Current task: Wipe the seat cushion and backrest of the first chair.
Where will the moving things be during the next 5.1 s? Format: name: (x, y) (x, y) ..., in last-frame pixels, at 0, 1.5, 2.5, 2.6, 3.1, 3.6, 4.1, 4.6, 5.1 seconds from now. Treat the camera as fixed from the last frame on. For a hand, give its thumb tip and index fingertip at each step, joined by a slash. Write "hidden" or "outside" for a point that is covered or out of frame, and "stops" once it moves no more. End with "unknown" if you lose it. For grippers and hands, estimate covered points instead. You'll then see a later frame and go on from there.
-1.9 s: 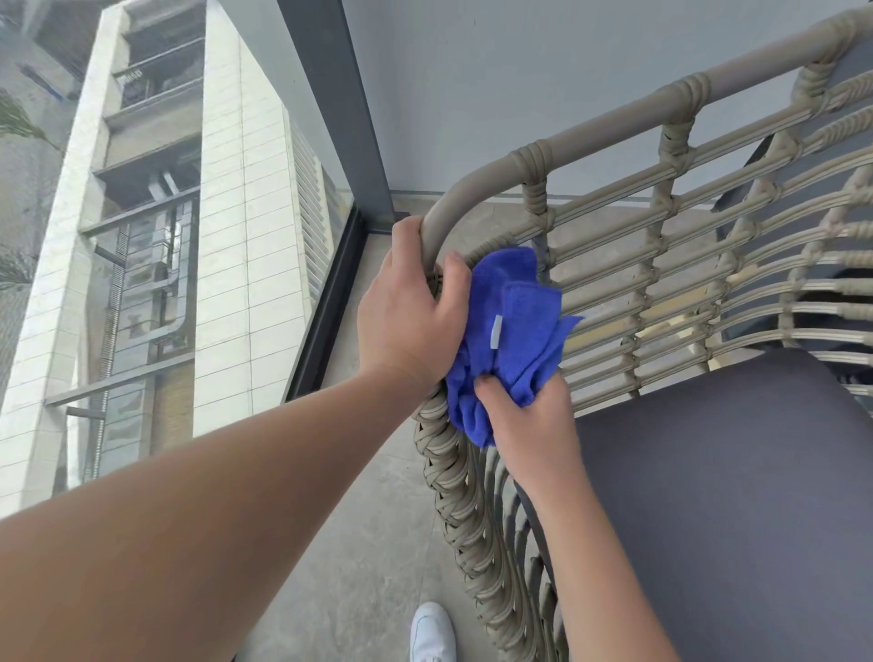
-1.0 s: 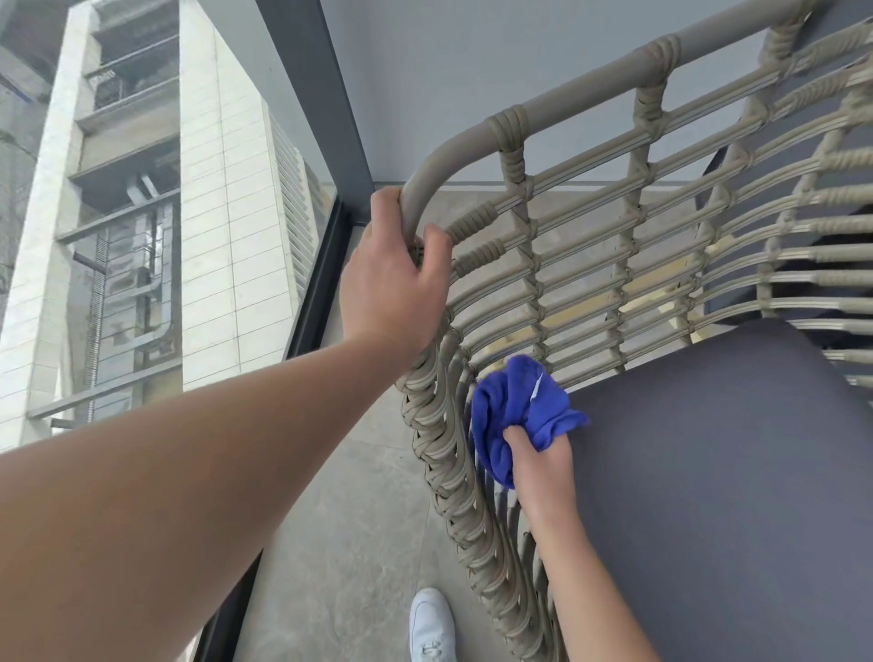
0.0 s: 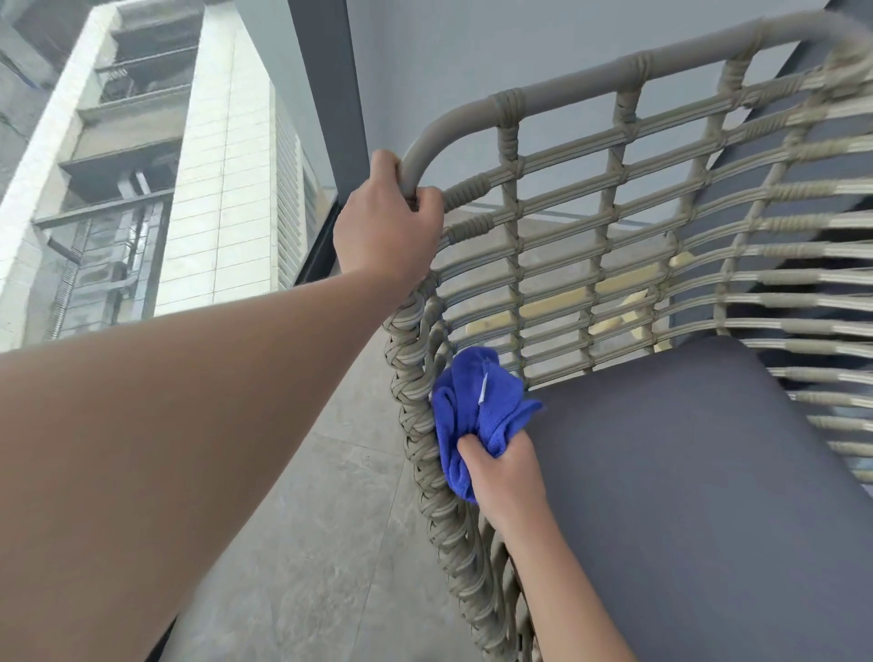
blue cleaning cloth: (479, 410) (484, 394) (473, 330) (470, 353) (504, 500) (526, 578) (549, 561) (490, 412) (500, 502)
left hand: (414, 186)/(399, 189) (418, 283)/(392, 259) (417, 279)/(392, 268) (416, 280)/(392, 268) (414, 284)/(396, 272) (416, 286)/(397, 282) (435, 393)/(429, 398) (433, 386)/(426, 397) (430, 387)/(424, 399)
right hand: (472, 443)/(485, 449) (470, 423)/(471, 409) (457, 357)/(471, 372) (459, 381)/(469, 392) (504, 526)/(513, 534) (530, 606)/(534, 609) (553, 587)/(559, 594) (482, 433)/(480, 438) (503, 522)/(505, 533)

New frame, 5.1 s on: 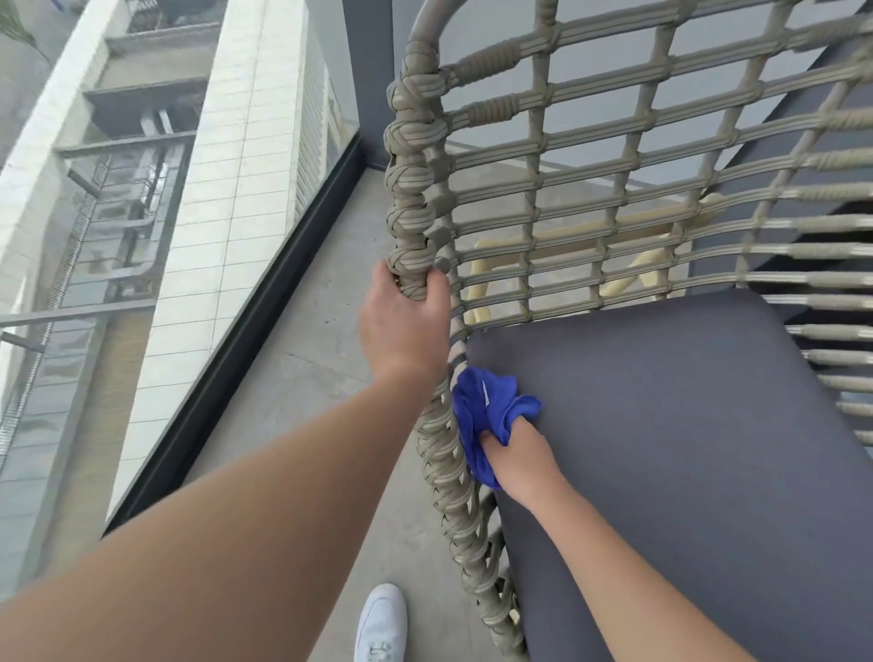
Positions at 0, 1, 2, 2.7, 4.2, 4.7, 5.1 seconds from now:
blue cleaning cloth: (488, 416) (521, 554) (784, 415) hidden hidden hidden hidden
left hand: (430, 269)/(422, 283) (433, 277)/(421, 289) (636, 267)/(594, 310) unknown
right hand: (489, 436)/(490, 445) (520, 576)/(526, 585) (776, 443)/(747, 445) unknown

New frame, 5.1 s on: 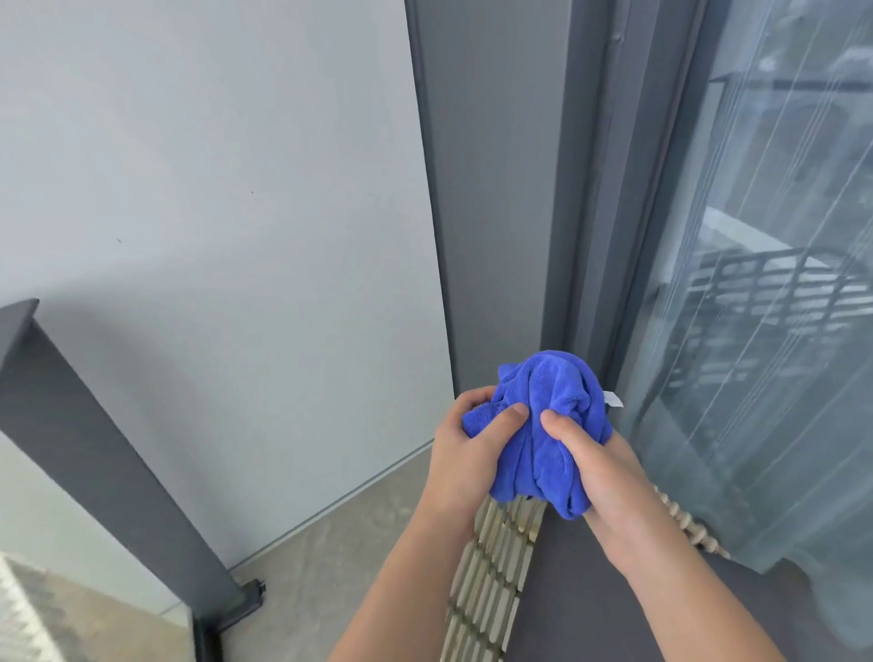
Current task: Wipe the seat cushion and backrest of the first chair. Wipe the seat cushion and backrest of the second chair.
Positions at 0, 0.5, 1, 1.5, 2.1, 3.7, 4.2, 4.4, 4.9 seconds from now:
blue cleaning cloth: (544, 427) (438, 341) (464, 358) (534, 383) (521, 415) (493, 415) (489, 504) (482, 561) outside
left hand: (522, 406)/(513, 394) (424, 321)/(429, 323) (449, 328)/(451, 329) (535, 349)/(535, 357) (526, 384)/(542, 412) (497, 408)/(503, 408) (492, 489)/(488, 486) (493, 540)/(486, 535) (461, 651)/outside
right hand: (540, 412)/(535, 401) (423, 325)/(429, 320) (462, 345)/(466, 338) (536, 369)/(549, 374) (538, 410)/(540, 409) (414, 570)/(423, 557) unknown

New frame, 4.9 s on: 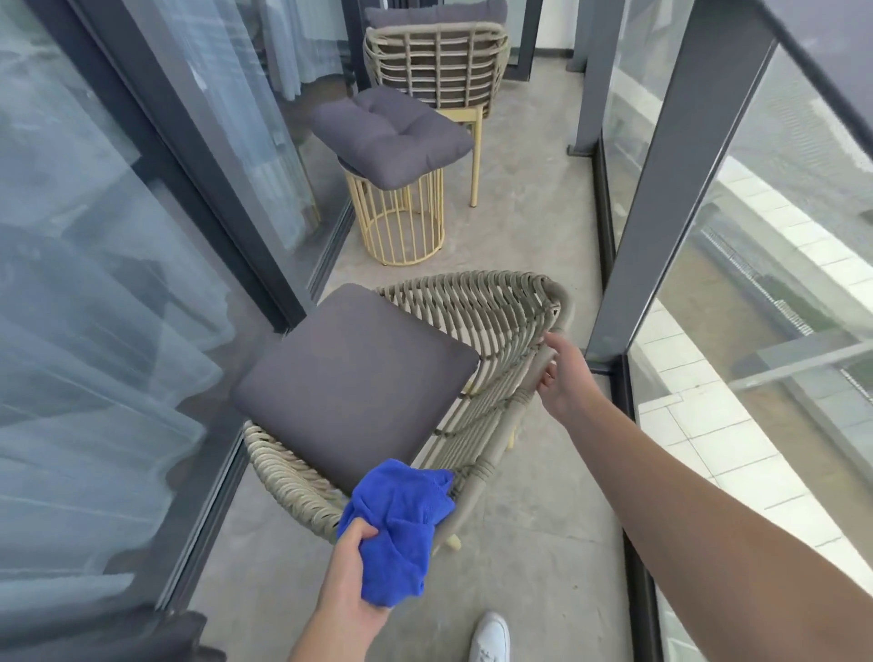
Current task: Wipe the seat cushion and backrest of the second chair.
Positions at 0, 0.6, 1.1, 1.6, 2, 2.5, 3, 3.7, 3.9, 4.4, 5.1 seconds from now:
blue cleaning cloth: (397, 525) (351, 514) (204, 437) (271, 395) (263, 409) (241, 433) (277, 440) (288, 432) (251, 432) (299, 459) (324, 474)
left hand: (381, 535)/(401, 525) (343, 512)/(359, 500) (182, 444)/(208, 439) (249, 446)/(250, 461) (258, 456)/(267, 473) (251, 458)/(266, 473) (252, 457)/(264, 473) (251, 455)/(262, 475) (252, 458)/(267, 475) (251, 457)/(262, 476) (273, 479)/(274, 490)
right hand: (536, 341)/(535, 349) (455, 406)/(471, 385) (200, 422)/(200, 439) (270, 402)/(276, 401) (269, 415)/(267, 412) (258, 442)/(244, 434) (288, 456)/(281, 452) (297, 439)/(294, 438) (266, 437)/(266, 438) (316, 471)/(307, 469) (336, 481)/(332, 481)

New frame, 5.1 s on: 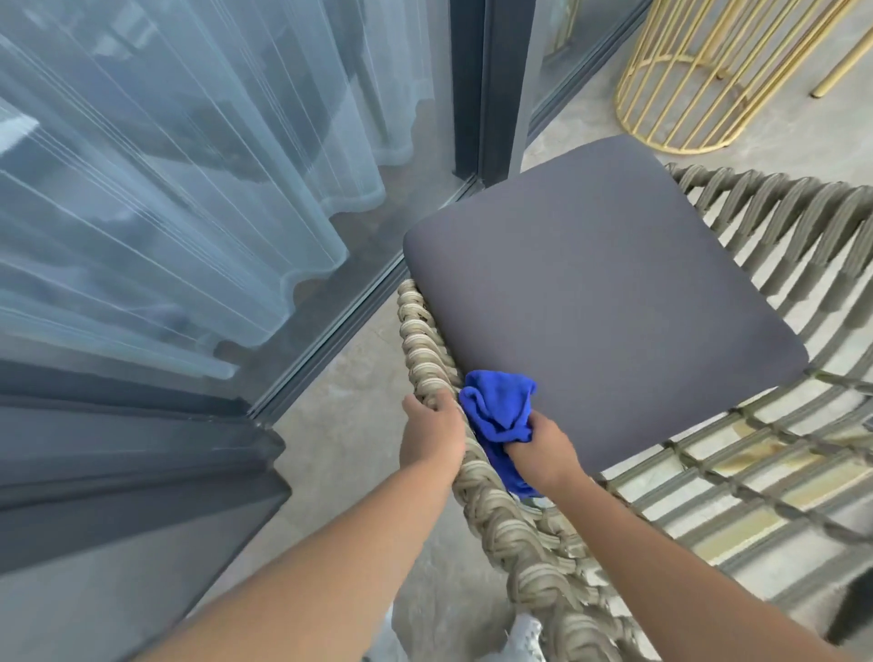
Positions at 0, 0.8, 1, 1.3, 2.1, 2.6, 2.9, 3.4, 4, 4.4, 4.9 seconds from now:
blue cleaning cloth: (498, 420) (473, 375) (525, 412) (551, 504) (480, 385) (518, 467) (490, 420) (587, 470) (563, 535) (546, 491) (551, 505)
left hand: (432, 396)/(423, 405) (429, 398)/(429, 416) (430, 395)/(428, 413) (429, 397)/(423, 408) (429, 398)/(429, 413) (429, 394)/(424, 406) (428, 397)/(428, 409) (428, 396)/(423, 406) (429, 395)/(420, 403) (431, 399)/(420, 407) (495, 488)/(451, 474)
right hand: (511, 440)/(507, 439) (496, 398)/(487, 396) (552, 431)/(537, 427) (576, 521)/(571, 518) (502, 399)/(497, 402) (532, 483)/(521, 479) (506, 442)/(492, 432) (618, 494)/(597, 482) (577, 546)/(568, 533) (577, 524)/(559, 509) (569, 529)/(558, 504)

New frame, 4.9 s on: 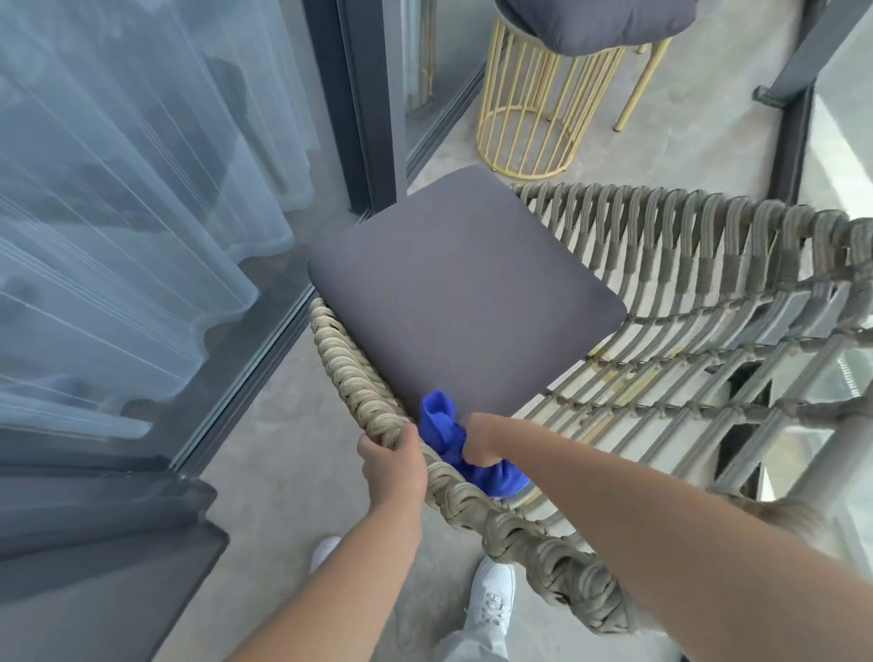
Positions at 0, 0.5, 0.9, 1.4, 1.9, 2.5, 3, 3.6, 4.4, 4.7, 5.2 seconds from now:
blue cleaning cloth: (457, 442) (494, 465) (541, 488) (511, 422) (407, 395) (439, 423) (455, 399) (459, 451) (481, 453) (489, 426) (637, 410)
right hand: (471, 454)/(464, 443) (515, 480)/(508, 479) (597, 509)/(574, 514) (529, 429)/(525, 431) (419, 424)/(408, 415) (487, 457)/(439, 441) (486, 418)/(463, 409) (494, 475)/(481, 475) (510, 469)/(499, 468) (524, 448)/(516, 443) (674, 490)/(650, 403)

